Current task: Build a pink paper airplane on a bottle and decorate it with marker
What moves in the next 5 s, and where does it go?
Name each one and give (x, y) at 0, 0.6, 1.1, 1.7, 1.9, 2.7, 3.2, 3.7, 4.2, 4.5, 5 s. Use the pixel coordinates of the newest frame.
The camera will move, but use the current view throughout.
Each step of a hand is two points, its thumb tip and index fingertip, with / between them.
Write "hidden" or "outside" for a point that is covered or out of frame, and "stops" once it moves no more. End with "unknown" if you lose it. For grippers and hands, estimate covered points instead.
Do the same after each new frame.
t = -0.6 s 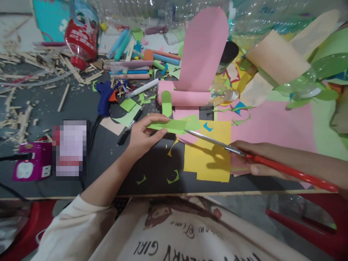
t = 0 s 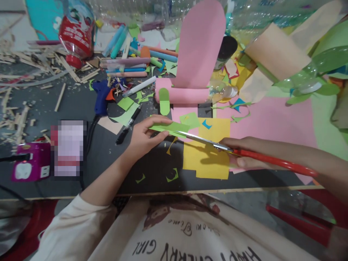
red and yellow scissors: (231, 150) (226, 149) (225, 148) (224, 148) (224, 148) (222, 148) (220, 148) (223, 150) (220, 154) (215, 155) (210, 155)
wide green paper strip: (171, 128) (173, 130) (172, 130) (172, 130) (172, 130) (175, 133) (176, 133) (178, 126) (179, 128) (178, 126) (183, 133)
left hand: (168, 131)/(172, 125) (172, 133)/(173, 126) (171, 132)/(173, 125) (170, 133)/(173, 126) (169, 132)/(173, 125) (173, 140)/(176, 127) (174, 141)/(178, 128) (165, 131)/(162, 104) (167, 126)/(158, 108) (168, 126)/(156, 107) (171, 130)/(162, 111)
right hand: (231, 163)/(227, 160) (223, 161)/(217, 158) stops

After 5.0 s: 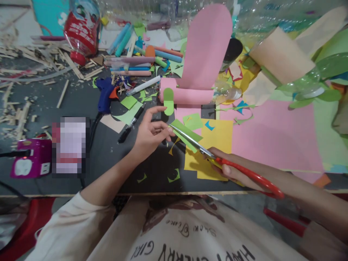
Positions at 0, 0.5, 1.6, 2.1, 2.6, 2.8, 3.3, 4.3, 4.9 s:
red and yellow scissors: (214, 157) (211, 156) (231, 141) (251, 130) (259, 128) stops
wide green paper strip: (186, 133) (185, 132) (183, 134) (183, 135) (179, 135) (178, 134) (264, 81) (254, 81) (238, 78)
pink paper and bottle airplane: (190, 96) (190, 96) (190, 96) (190, 96) (190, 96) (190, 96) (190, 96) (184, 101) (183, 100)
squarish green paper scrap: (193, 121) (193, 121) (193, 121) (193, 121) (193, 121) (193, 121) (193, 121) (185, 137) (182, 145)
left hand: (175, 130)/(165, 111) (175, 129)/(165, 113) (163, 130)/(167, 131) (172, 133)/(176, 125) (171, 133)/(172, 129) (169, 133)/(171, 132) (160, 116)/(156, 108) (154, 111)/(149, 99) (173, 138)/(181, 123)
right hand: (218, 167)/(212, 170) (211, 167)/(206, 167) (224, 147)/(224, 143) (256, 137)/(249, 125) (191, 139)/(192, 139) (185, 139)/(188, 138) (240, 104)/(250, 84) (234, 102)/(222, 97) (205, 113)/(209, 95)

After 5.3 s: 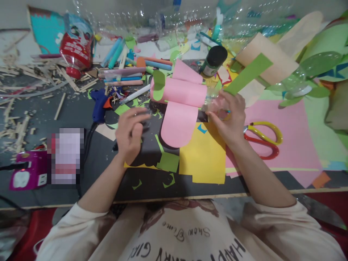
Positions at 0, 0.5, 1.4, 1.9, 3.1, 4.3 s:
wide green paper strip: (248, 75) (229, 82) (226, 82) (222, 85) (225, 82) (225, 82)
pink paper and bottle airplane: (184, 93) (176, 105) (178, 104) (178, 106) (176, 104) (176, 104)
blue hot glue gun: (99, 104) (99, 99) (133, 104) (151, 108) (136, 106) (130, 105)
left hand: (138, 123)/(149, 118) (113, 113)/(95, 101) (147, 123)/(123, 108) (149, 124)/(139, 112) (134, 123)/(124, 121) (128, 124)/(116, 113)
right hand: (206, 110)/(210, 92) (197, 118)/(202, 99) (197, 118)/(199, 99) stops

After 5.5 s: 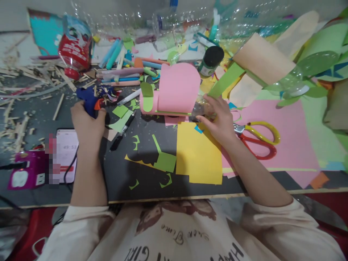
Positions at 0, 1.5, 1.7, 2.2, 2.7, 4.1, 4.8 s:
wide green paper strip: (225, 81) (227, 72) (198, 61) (170, 115) stops
pink paper and bottle airplane: (175, 103) (173, 110) stops
blue hot glue gun: (90, 99) (89, 107) stops
left hand: (102, 116)/(85, 102) (161, 125)/(154, 114) (161, 125)/(154, 115) (160, 124)/(154, 114) (159, 123)/(158, 119) (160, 124)/(162, 117) (160, 126)/(165, 116)
right hand: (195, 116)/(199, 98) (222, 87)/(225, 76) (216, 84)/(213, 60) (183, 116)/(180, 116) (188, 115)/(187, 120) (177, 118)/(176, 93) (171, 115)/(175, 87)

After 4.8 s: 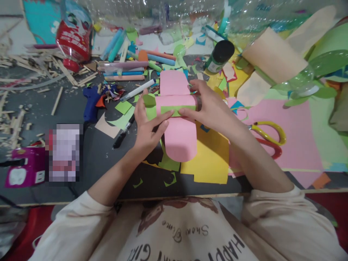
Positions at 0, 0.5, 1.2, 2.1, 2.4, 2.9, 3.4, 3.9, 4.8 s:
wide green paper strip: (178, 111) (178, 110) (178, 110) (171, 116) stops
pink paper and bottle airplane: (177, 105) (177, 105) (178, 105) (171, 111) stops
left hand: (166, 123)/(170, 113) (166, 124)/(170, 114) (163, 121)/(168, 115) (169, 123)/(129, 91) (168, 122)/(132, 90) (163, 120)/(133, 92) (168, 124)/(135, 92) (158, 120)/(134, 94) (166, 123)/(126, 93)
right hand: (177, 112)/(181, 83) (180, 111)/(180, 86) (186, 112)/(183, 85) (168, 117)/(176, 85) (173, 116)/(179, 85) (180, 116)/(178, 86) (169, 118)/(177, 84) (182, 117)/(180, 86) (172, 118)/(178, 88)

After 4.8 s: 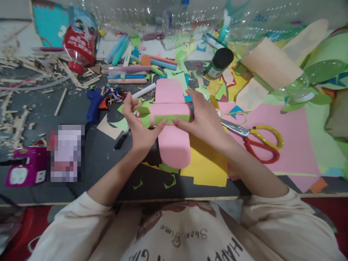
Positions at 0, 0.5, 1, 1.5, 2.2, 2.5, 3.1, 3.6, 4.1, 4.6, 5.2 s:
wide green paper strip: (172, 120) (172, 121) (181, 108) (185, 97) (184, 95) (186, 96) (186, 96) (186, 96) (185, 103) (184, 113) hidden
pink paper and bottle airplane: (172, 114) (171, 115) (181, 103) (185, 94) (184, 91) (186, 91) (186, 91) (186, 91) (184, 96) (185, 103) (182, 106)
white marker: (143, 91) (143, 91) (143, 91) (143, 91) (128, 68) (162, 104) (202, 153) (214, 133) (210, 129) (212, 129) (209, 128)
left hand: (167, 125)/(130, 95) (162, 124)/(132, 96) (139, 117)/(125, 94) (131, 102)/(130, 92) (132, 82)/(125, 81) (156, 114)/(153, 110) unknown
right hand: (173, 120)/(179, 92) (186, 120)/(181, 95) (200, 116)/(194, 96) (208, 111)/(204, 86) (209, 105)/(203, 78) (189, 121)/(184, 119) (188, 150)/(174, 142) (222, 128)/(203, 115) (221, 122)/(198, 118) (216, 122)/(198, 119) (214, 121)/(197, 113)

